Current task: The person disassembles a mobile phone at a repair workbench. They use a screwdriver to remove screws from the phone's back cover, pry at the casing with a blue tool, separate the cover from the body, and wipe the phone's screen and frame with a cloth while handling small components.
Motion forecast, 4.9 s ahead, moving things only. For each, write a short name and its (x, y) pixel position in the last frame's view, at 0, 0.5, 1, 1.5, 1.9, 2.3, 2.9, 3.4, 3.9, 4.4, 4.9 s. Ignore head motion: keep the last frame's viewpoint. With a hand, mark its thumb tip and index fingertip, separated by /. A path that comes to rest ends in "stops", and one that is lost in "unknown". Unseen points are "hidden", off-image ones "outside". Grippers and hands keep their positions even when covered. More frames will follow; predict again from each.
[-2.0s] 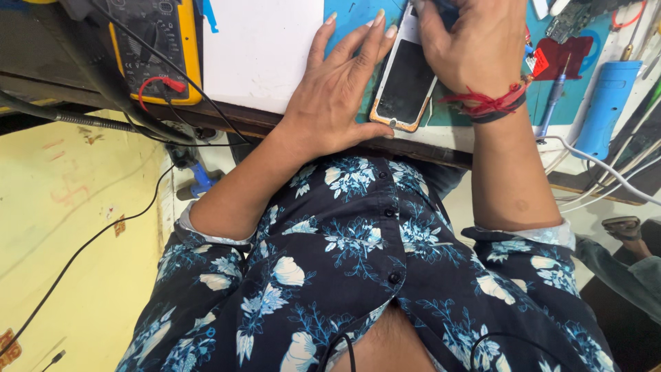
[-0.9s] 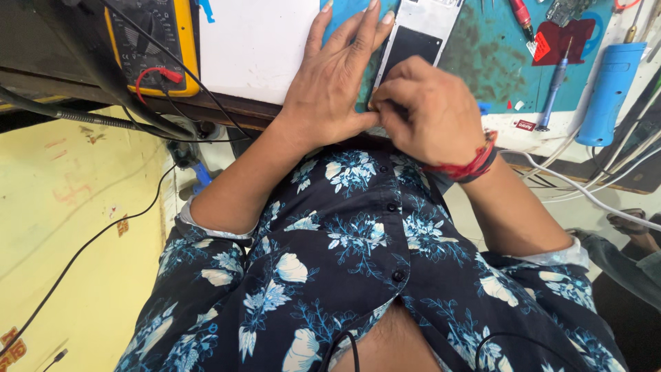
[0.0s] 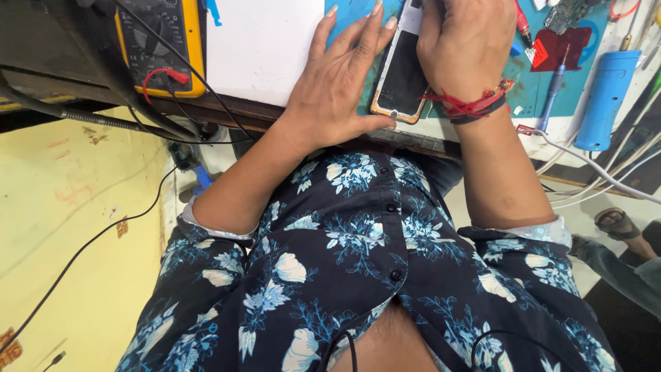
opened phone frame: (405, 64) (409, 52) (401, 63) (417, 53) (418, 43) (421, 46) (418, 77) (431, 66) (388, 60) stops
blue utility knife: (495, 86) (503, 71) (494, 85) (485, 100) (488, 117) (487, 69) (463, 71) (421, 100) hidden hidden hidden
left hand: (392, 131)/(376, 9) (390, 131)/(380, 12) (391, 129)/(383, 17) (388, 123)/(384, 17) (393, 124)/(388, 18) (394, 122)/(388, 17) (376, 111)/(419, 31) (379, 81)/(366, 85) (378, 97)/(376, 25) (380, 98)/(380, 24) (381, 96)/(381, 23)

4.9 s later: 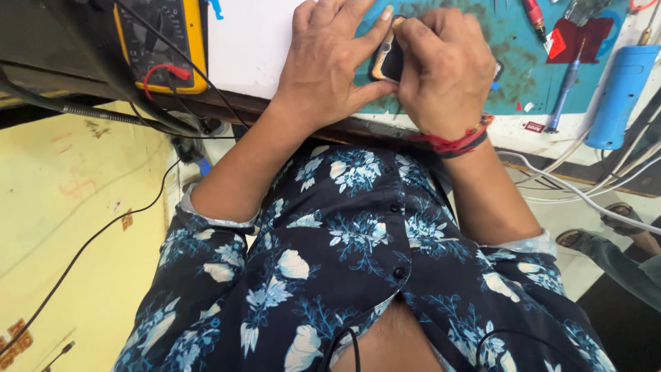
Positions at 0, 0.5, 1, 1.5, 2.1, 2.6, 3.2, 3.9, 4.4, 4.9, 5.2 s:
opened phone frame: (390, 57) (393, 55) (390, 59) (389, 56) (393, 53) (442, 56) (442, 59) (438, 59) (420, 37) (424, 56) (417, 57)
blue utility knife: hidden (423, 48) (419, 52) (418, 48) (422, 49) (410, 77) (407, 81) (408, 69) (419, 67) (477, 97) (476, 45)
left hand: (387, 91)/(388, 15) (393, 94)/(386, 19) (391, 94)/(387, 18) (391, 93)/(387, 18) (392, 91)/(388, 19) (382, 81)/(390, 11) (386, 84)/(395, 11) (383, 80)/(398, 18) (391, 78)/(401, 17) (399, 23)/outside (404, 121)/(406, 30)
right hand: (412, 42)/(403, 29) (414, 34)/(411, 24) (406, 39)/(405, 32) (408, 35)/(408, 28) (408, 38)/(410, 32) (393, 69)/(392, 58) (387, 74)/(388, 73) (398, 63)/(398, 52) (412, 61)/(412, 57) (460, 73)/(464, 72) (457, 28)/(462, 24)

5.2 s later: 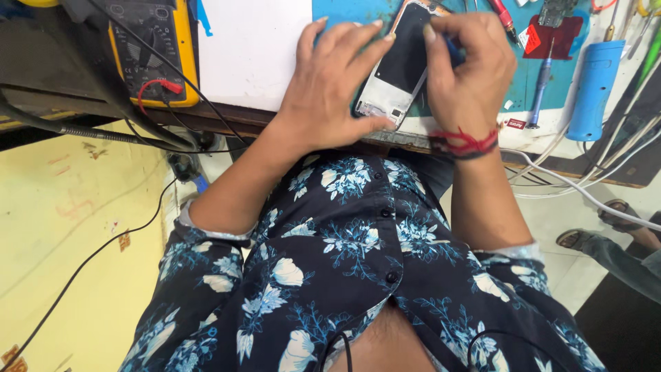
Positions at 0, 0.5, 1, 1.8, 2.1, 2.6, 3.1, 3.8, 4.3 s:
opened phone frame: (399, 64) (400, 74) (400, 78) (394, 74) (391, 73) (403, 63) (405, 57) stops
blue utility knife: (453, 50) (439, 13) (432, 27) (422, 49) (414, 65) (407, 78) (407, 84) (465, 136) (399, 114)
left hand: (391, 125)/(386, 39) (387, 140)/(387, 54) (389, 141)/(389, 55) (388, 145)/(376, 26) (387, 141)/(372, 21) (387, 140)/(373, 22) (387, 140)/(375, 22) (380, 120)/(375, 24) (383, 132)/(376, 22)
right hand: (435, 35)/(438, 32) (429, 8)/outside unknown

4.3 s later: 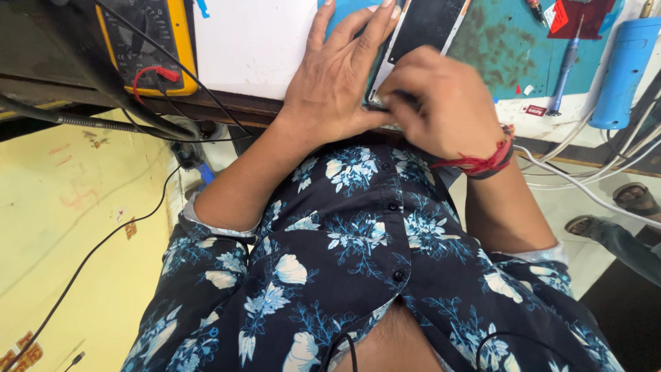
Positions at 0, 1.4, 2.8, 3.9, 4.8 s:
opened phone frame: (418, 39) (409, 40) (376, 41) (379, 44) (377, 36)
blue utility knife: (409, 100) hidden (519, 46) stops
metal tweezers: hidden hidden (460, 128) (466, 121) (462, 107)
left hand: (392, 120)/outside (380, 70)/outside (407, 111)/(416, 72) (409, 110)/(416, 72) (413, 111)/(418, 72)
right hand: (397, 100)/(392, 91) outside (446, 99)/(449, 89) (446, 89)/(447, 81) (434, 71)/(435, 62)

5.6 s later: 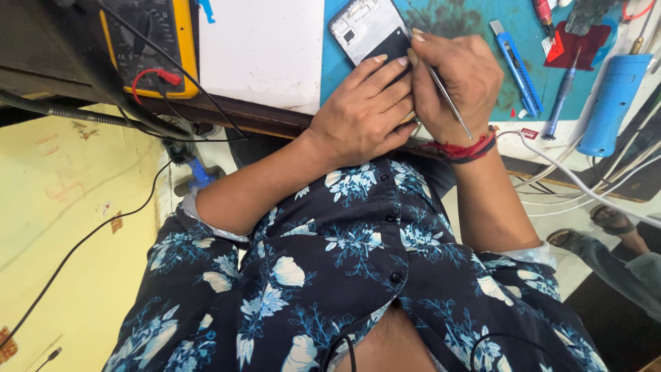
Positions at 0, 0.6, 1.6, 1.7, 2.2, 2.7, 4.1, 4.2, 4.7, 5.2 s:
opened phone frame: (379, 46) (377, 44) (380, 45) (379, 47) (373, 41) (364, 15) (384, 50) (383, 50) (382, 46) (381, 43)
metal tweezers: (444, 91) (440, 82) (445, 22) (444, 20) (413, 15) (373, 43) (472, 144) (465, 147) (477, 123) (472, 99)
left hand: (412, 127)/(413, 99) (412, 126)/(413, 103) (412, 124)/(422, 95) (412, 127)/(421, 95) (409, 129)/(417, 102) (409, 129)/(414, 107) (407, 128)/(402, 81) (412, 129)/(409, 83) stops
right hand: (420, 57)/(417, 45) (413, 43)/(409, 30) (401, 3)/outside outside (388, 6)/outside (359, 28)/(352, 19) (447, 114)/(451, 104) (446, 113)/(447, 103) (440, 80)/(443, 75) (435, 65)/(438, 62)

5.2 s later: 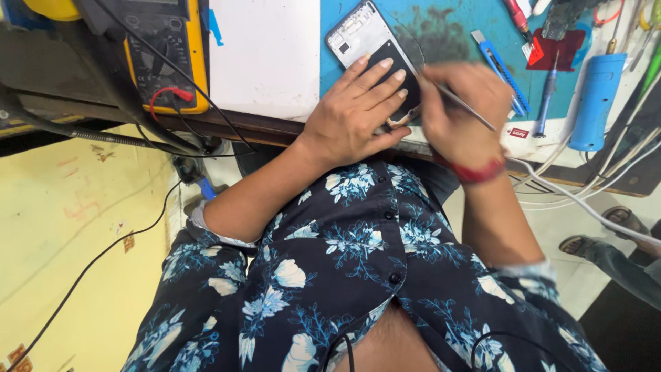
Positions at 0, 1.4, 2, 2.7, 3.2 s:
metal tweezers: (458, 100) (469, 37) stops
small grey-white cloth: hidden outside (455, 42) (420, 88) (412, 73)
left hand: (406, 131)/(403, 91) (372, 128)/(366, 77) (397, 131)/(397, 98) (402, 134)/(391, 94) (401, 135)/(391, 97)
right hand: (425, 75)/(427, 71) (457, 32)/(474, 11) (468, 64)/(473, 42) (426, 98)/(431, 93) (418, 77)/(425, 75)

